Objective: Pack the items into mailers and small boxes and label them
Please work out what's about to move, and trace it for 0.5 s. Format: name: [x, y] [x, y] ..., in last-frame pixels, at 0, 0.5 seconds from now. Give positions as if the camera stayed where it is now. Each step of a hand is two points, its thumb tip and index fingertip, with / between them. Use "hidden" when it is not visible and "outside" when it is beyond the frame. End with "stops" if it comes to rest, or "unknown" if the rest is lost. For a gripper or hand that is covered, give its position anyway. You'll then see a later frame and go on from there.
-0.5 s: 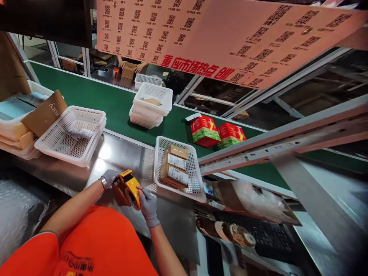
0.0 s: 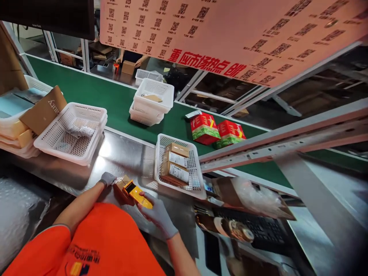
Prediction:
left hand: [117, 177]/[114, 182] [124, 177]/[121, 185]

